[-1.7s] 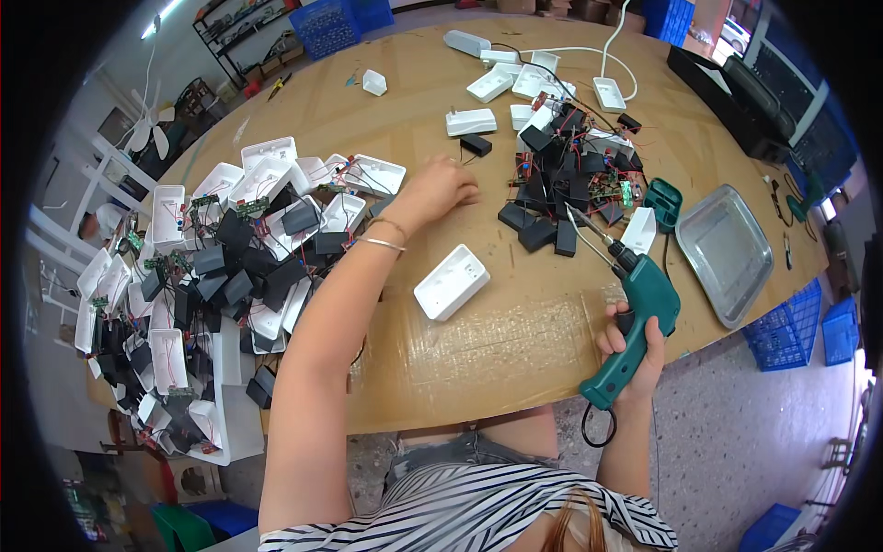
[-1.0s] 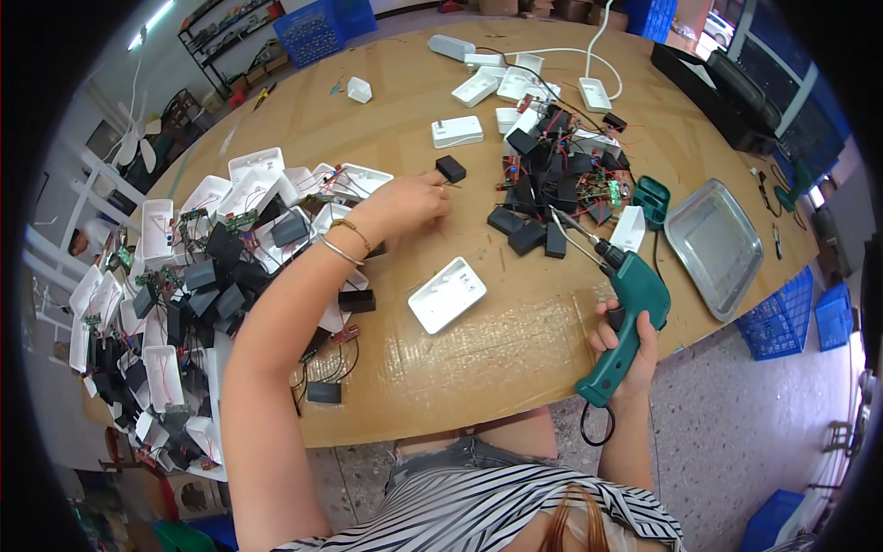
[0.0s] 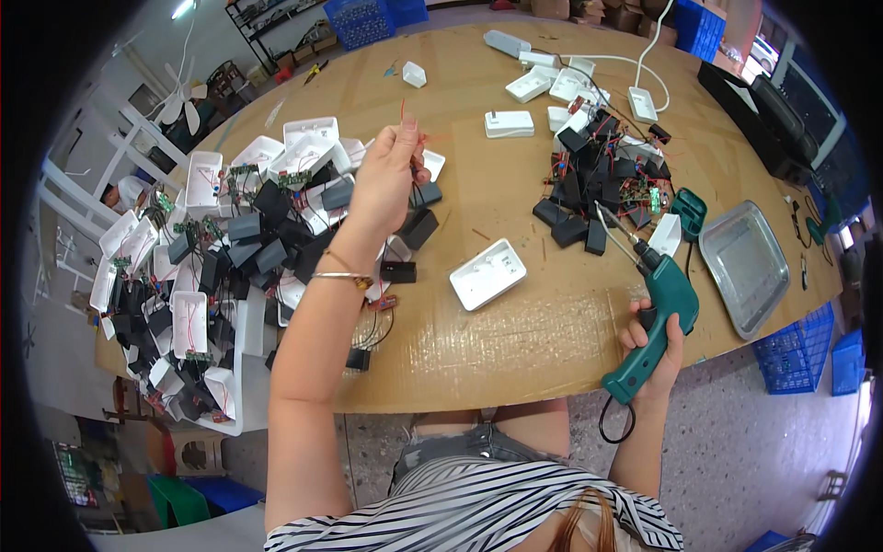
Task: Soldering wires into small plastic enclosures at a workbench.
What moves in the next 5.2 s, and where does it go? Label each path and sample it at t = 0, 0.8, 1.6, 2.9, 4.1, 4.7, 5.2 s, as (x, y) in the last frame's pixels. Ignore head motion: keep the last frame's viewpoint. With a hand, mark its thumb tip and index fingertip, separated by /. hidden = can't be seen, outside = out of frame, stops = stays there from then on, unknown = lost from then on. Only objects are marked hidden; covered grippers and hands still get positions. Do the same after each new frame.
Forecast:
green soldering gun: (668, 297) (673, 303) (612, 380) (607, 370) stops
white plastic enclosure: (487, 275) (510, 289) (514, 286) stops
black module with wires: (426, 195) (427, 308) (419, 305) stops
left hand: (406, 116)/(422, 143) (510, 319)/(511, 307) (505, 300)/(498, 295) stops
right hand: (677, 313)/(647, 299) (682, 316)/(651, 298) (585, 409)/(595, 376) (581, 400)/(593, 369) (581, 402)/(588, 381) (579, 404)/(593, 371) (576, 404)/(587, 380)

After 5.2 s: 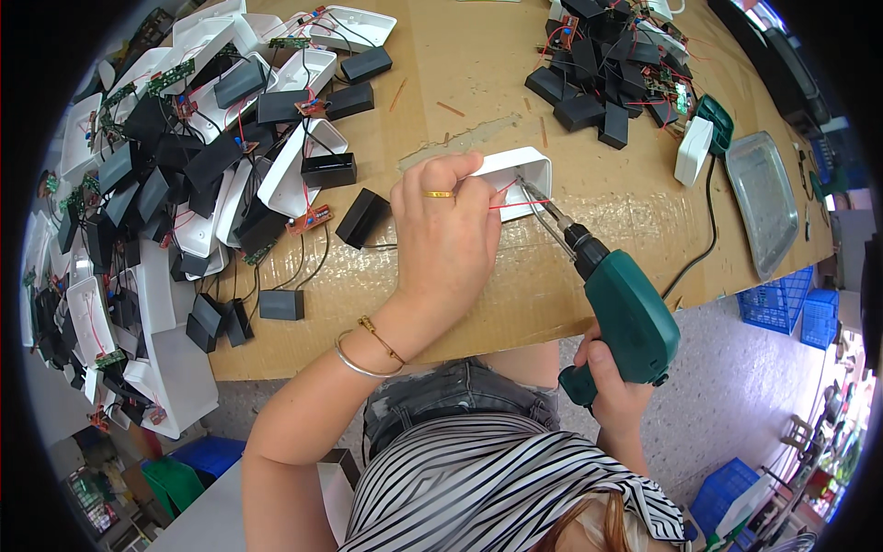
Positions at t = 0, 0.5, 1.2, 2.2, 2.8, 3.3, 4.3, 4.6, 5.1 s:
green soldering gun: (628, 308) (630, 309) (643, 326) (647, 333) (633, 312) (633, 308) (634, 308) (638, 310) (744, 381)
right hand: (590, 347)/(599, 313) (594, 349)/(603, 310) (607, 366)/(615, 317) (608, 368)/(621, 320) (596, 352)/(605, 314) (594, 343)/(603, 314) (594, 345)/(598, 323) (598, 351)/(612, 314) (716, 421)/(733, 350)

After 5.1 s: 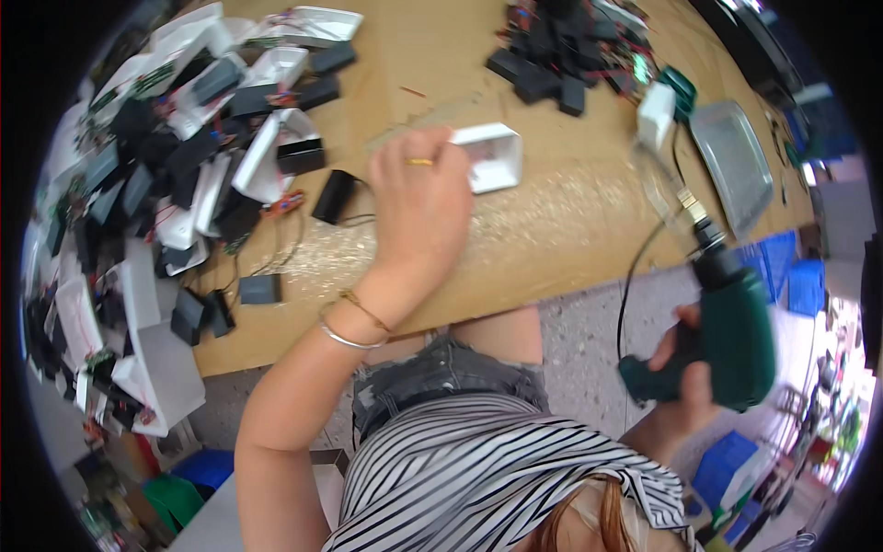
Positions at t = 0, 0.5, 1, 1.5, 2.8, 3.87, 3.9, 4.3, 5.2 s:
green soldering gun: (731, 328) (824, 352) (620, 274) (614, 266) (648, 301) (663, 204) (667, 205) (682, 207) (688, 206)
white plastic enclosure: (476, 159) (488, 157) (480, 157) (482, 158) (479, 155) (248, 23) stops
white plastic enclosure: outside outside outside outside outside outside outside outside (473, 184)
left hand: (458, 172)/(454, 161) (460, 171)/(455, 161) (461, 173)/(459, 161) (467, 172)/(464, 161) (464, 174)/(461, 160) outside outside outside outside
right hand: (707, 371)/(716, 301) (792, 381)/(786, 301) (587, 313)/(598, 273) (585, 302)/(587, 273) (612, 335)/(618, 284) (678, 234)/(631, 210) (681, 235)/(634, 211) (693, 236)/(649, 210) (696, 232)/(658, 204)

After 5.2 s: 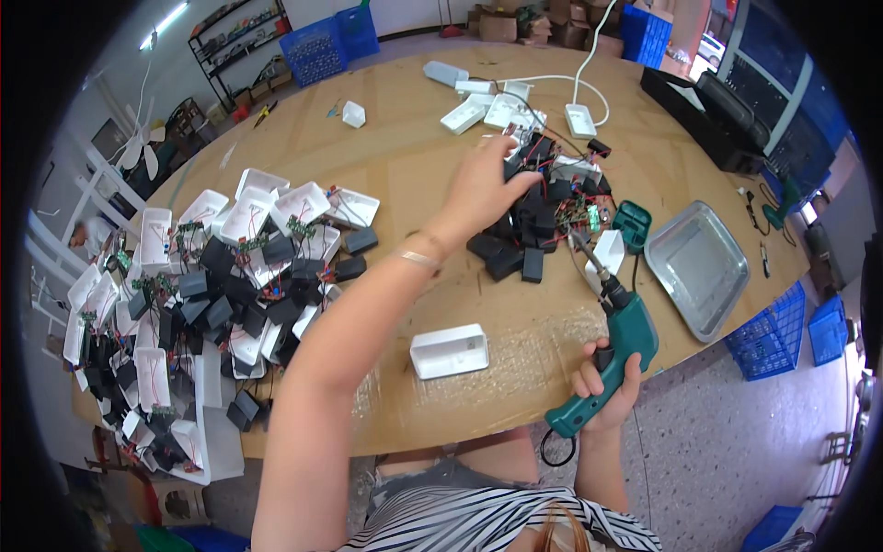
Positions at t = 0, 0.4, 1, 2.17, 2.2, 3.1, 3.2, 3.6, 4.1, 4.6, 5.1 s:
green soldering gun: (628, 334) (623, 331) (618, 329) (628, 363) (626, 371) (587, 449) (576, 452) (556, 445) (554, 439) stops
white plastic enclosure: (450, 352) (450, 352) (450, 352) (450, 352) (450, 352) (463, 346) stops
black module with wires: hidden hidden (485, 211) hidden hidden (382, 417) (380, 417) (382, 416) (381, 416) hidden hidden
left hand: (531, 176)/(514, 157) (524, 179)/(526, 163) (486, 169)/(485, 162) (420, 361)/(416, 358) (423, 363)/(419, 361) (457, 364)/(453, 355) stops
right hand: (638, 353)/(600, 339) (635, 352)/(597, 338) (630, 348)/(593, 336) (632, 388)/(597, 364) (631, 397)/(596, 373) (570, 481)/(560, 437) (553, 480)/(558, 436) (524, 469)/(544, 432) (523, 464)/(543, 427) stops

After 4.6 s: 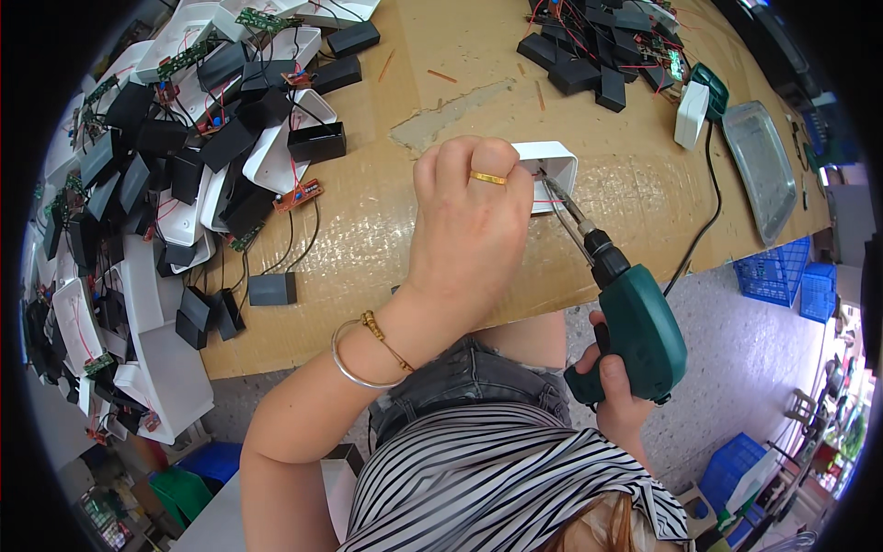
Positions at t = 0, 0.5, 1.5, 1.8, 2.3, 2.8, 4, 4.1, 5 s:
green soldering gun: (640, 326) (646, 324) (665, 307) (667, 306) (666, 309) (666, 309) (675, 333) (680, 342) (689, 350)
right hand: (606, 359)/(617, 305) (611, 358)/(618, 310) (640, 344)/(635, 306) (639, 344)/(637, 306) (643, 347)/(639, 306) (634, 346)/(633, 316) (644, 372)/(647, 317) (649, 379)/(652, 322) (660, 386)/(663, 329)

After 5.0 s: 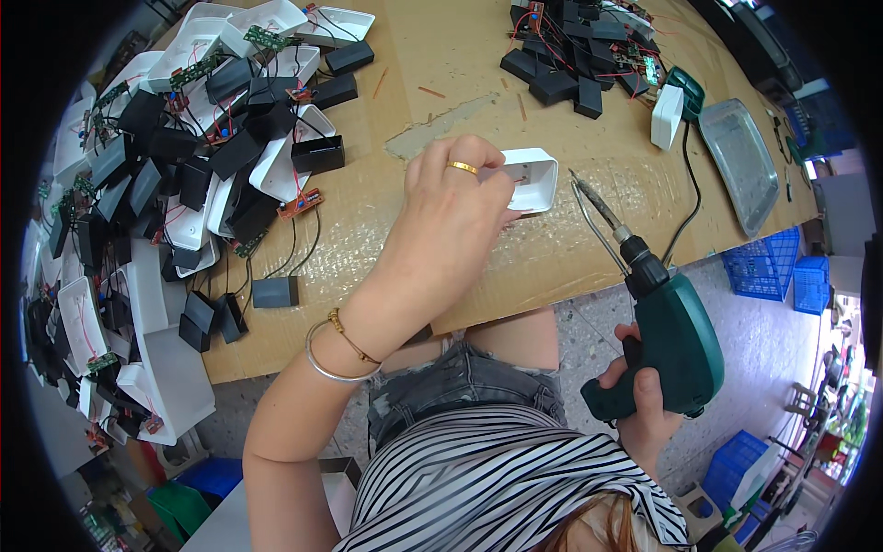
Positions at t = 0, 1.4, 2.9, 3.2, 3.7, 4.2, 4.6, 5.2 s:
green soldering gun: (673, 335) (642, 298) (644, 300) (644, 297) (640, 298) (684, 352) (682, 320) (675, 254)
white plastic enclosure: (516, 182) (516, 181) (516, 180) (516, 181) (516, 182) (513, 181) (510, 179) (128, 64)
left hand: (506, 212)/(498, 194) (499, 200)/(498, 185) (499, 200)/(497, 184) (499, 201)/(499, 186) (501, 201)/(500, 186) (499, 201)/(498, 183) (508, 212)/(503, 168) (151, 101)/(111, 81)
right hand: (646, 369)/(648, 319) (610, 334)/(612, 300) (610, 338)/(615, 298) (609, 334)/(607, 313) (607, 336)/(612, 303) (648, 386)/(653, 321) (653, 354)/(655, 300) (656, 281)/(650, 252)

